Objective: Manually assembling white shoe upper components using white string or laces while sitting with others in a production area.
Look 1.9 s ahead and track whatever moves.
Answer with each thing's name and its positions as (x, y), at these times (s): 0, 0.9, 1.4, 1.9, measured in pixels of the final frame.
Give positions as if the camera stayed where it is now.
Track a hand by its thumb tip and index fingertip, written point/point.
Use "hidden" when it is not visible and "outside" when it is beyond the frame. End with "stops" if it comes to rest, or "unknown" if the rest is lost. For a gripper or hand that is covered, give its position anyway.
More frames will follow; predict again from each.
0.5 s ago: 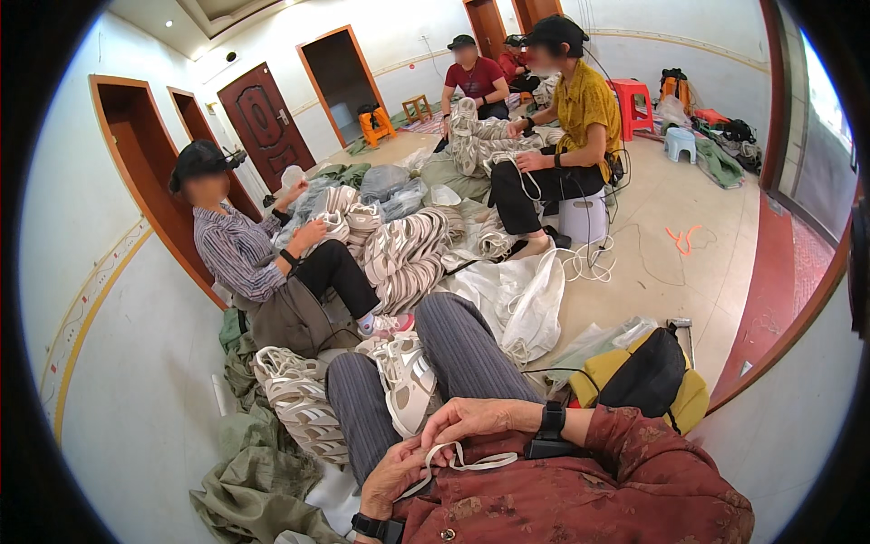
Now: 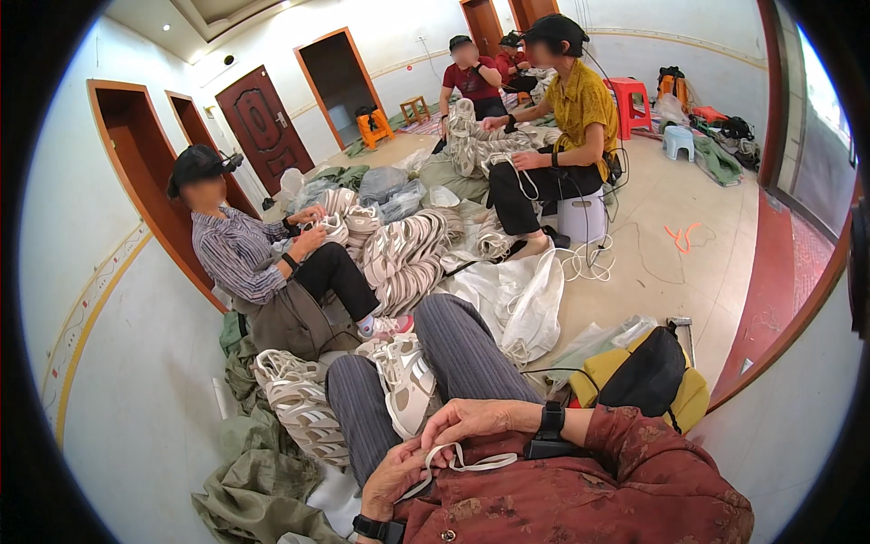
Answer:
right hand: (439, 448)/(429, 454) (439, 447)/(430, 454) (438, 446)/(429, 453) (446, 430)/(434, 434)

